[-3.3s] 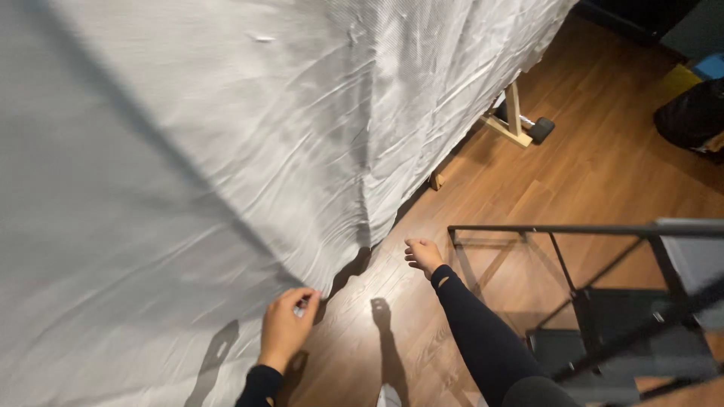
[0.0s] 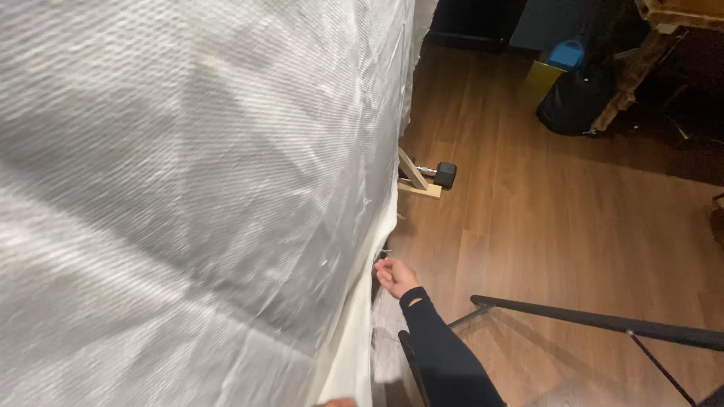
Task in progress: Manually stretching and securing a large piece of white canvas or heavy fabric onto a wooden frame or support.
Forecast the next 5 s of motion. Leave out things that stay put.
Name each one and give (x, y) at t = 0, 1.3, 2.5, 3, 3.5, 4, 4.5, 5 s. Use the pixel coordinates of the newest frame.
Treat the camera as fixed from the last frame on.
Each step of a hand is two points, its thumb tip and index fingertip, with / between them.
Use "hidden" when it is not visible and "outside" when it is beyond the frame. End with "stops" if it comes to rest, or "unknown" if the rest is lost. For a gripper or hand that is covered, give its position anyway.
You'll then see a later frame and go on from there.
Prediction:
large white woven fabric: (209, 187) (250, 206) (267, 163) (216, 134) outside outside stops
left hand: outside/(366, 387) (341, 249)/(340, 241) (372, 253)/(367, 248) (372, 254)/(366, 238) (333, 270)/(326, 254) (259, 308)/(247, 280) outside unknown
right hand: (385, 260)/(382, 262) (370, 253)/(370, 255) (522, 271)/(514, 271) (473, 251)/(471, 257) (342, 341)/(349, 345) (298, 248)/(290, 252) (60, 353)/(74, 325) unknown

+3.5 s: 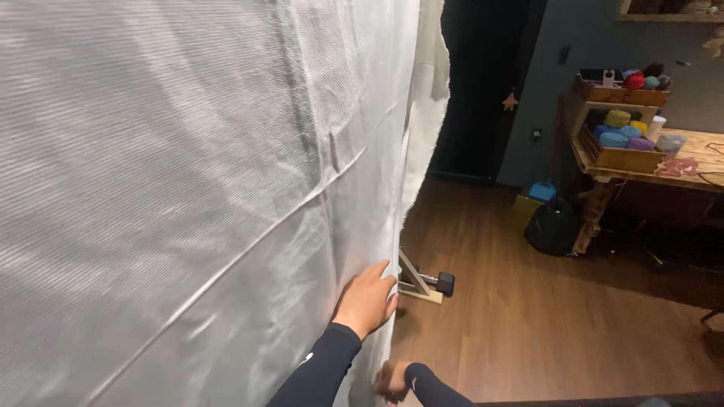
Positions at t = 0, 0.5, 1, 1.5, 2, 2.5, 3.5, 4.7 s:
large white woven fabric: (215, 192) (141, 220) (141, 220) (141, 220) (189, 244) (163, 263) (183, 237) (177, 229)
left hand: (394, 297)/(390, 285) (361, 294)/(355, 277) (173, 358)/(153, 340) unknown
right hand: (379, 388)/(384, 394) (366, 282)/(358, 286) (273, 288)/(267, 282) outside/(36, 400) outside outside outside outside

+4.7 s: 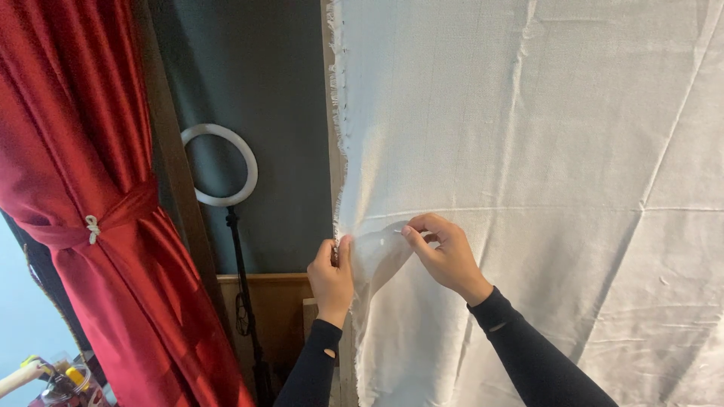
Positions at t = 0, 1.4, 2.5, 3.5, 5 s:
large white woven fabric: (537, 198) (550, 211) (555, 209) (553, 208) (551, 237)
left hand: (347, 239)/(345, 259) (350, 243)/(345, 260) (350, 243)/(346, 258) (351, 242)/(344, 246) (344, 285)/(345, 286)
right hand: (407, 231)/(403, 231) (449, 245)/(445, 247) (449, 244)/(445, 245) (450, 240)/(446, 241) (406, 268)/(410, 270)

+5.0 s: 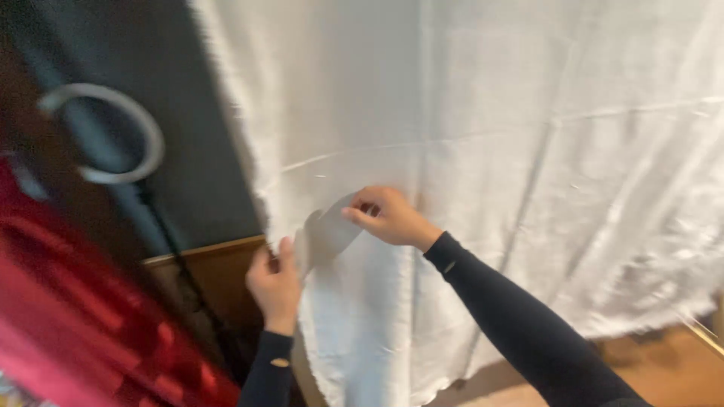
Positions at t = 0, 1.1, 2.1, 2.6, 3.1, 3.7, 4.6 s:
large white woven fabric: (486, 158) (463, 222) (463, 222) (463, 222) (463, 222) (455, 268) (442, 266)
left hand: (286, 241)/(288, 241) (330, 293)/(326, 296) (316, 351)/(315, 353) (367, 374)/(366, 379) (387, 367)/(369, 367) (389, 359)/(384, 357) (354, 385)/(343, 405)
right hand: (346, 212)/(352, 213) (475, 255)/(477, 261) (452, 304)/(457, 312) (450, 354)/(456, 364) (443, 378)/(444, 387) (442, 369)/(433, 375) (437, 362)/(432, 357)

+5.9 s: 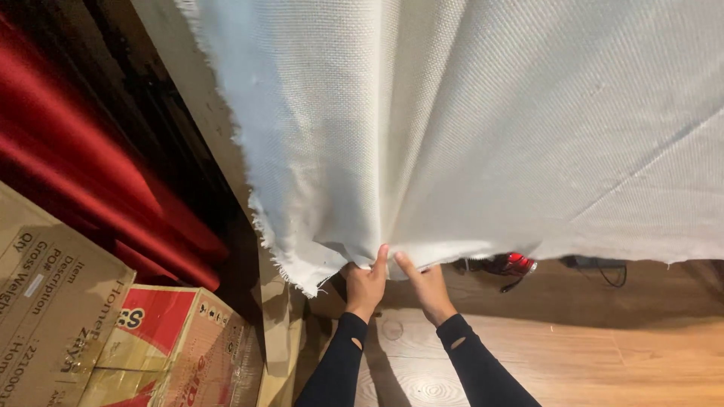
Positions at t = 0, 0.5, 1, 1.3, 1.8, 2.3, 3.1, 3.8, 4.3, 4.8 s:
large white woven fabric: (475, 130) (468, 134) (475, 137) (476, 141) (477, 144) (486, 144) (518, 88) (548, 15) outside outside
left hand: (386, 250)/(379, 247) (388, 251)/(385, 254) (390, 257)/(388, 268) (390, 256)/(387, 261) (388, 259)/(385, 261) (379, 267)/(376, 275) (472, 184)/(472, 130) (421, 84)/outside (374, 95)/(331, 13) (326, 150)/(286, 93)
right hand: (401, 256)/(399, 252) (409, 246)/(410, 241) (409, 254)/(404, 254) (410, 255)/(406, 253) (411, 254)/(407, 253) (417, 262)/(416, 259) (454, 276)/(444, 268) (436, 256)/(429, 252) unknown

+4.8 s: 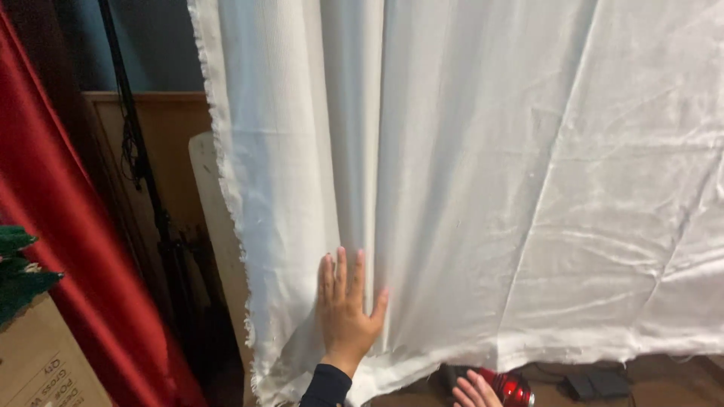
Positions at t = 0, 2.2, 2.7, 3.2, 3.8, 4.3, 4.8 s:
large white woven fabric: (475, 181) (525, 139) (530, 158) (534, 172) (531, 183) (520, 219) (507, 233)
left hand: (387, 291)/(361, 251) (342, 332)/(329, 333) (354, 341)/(333, 339) (357, 345)/(346, 350) stops

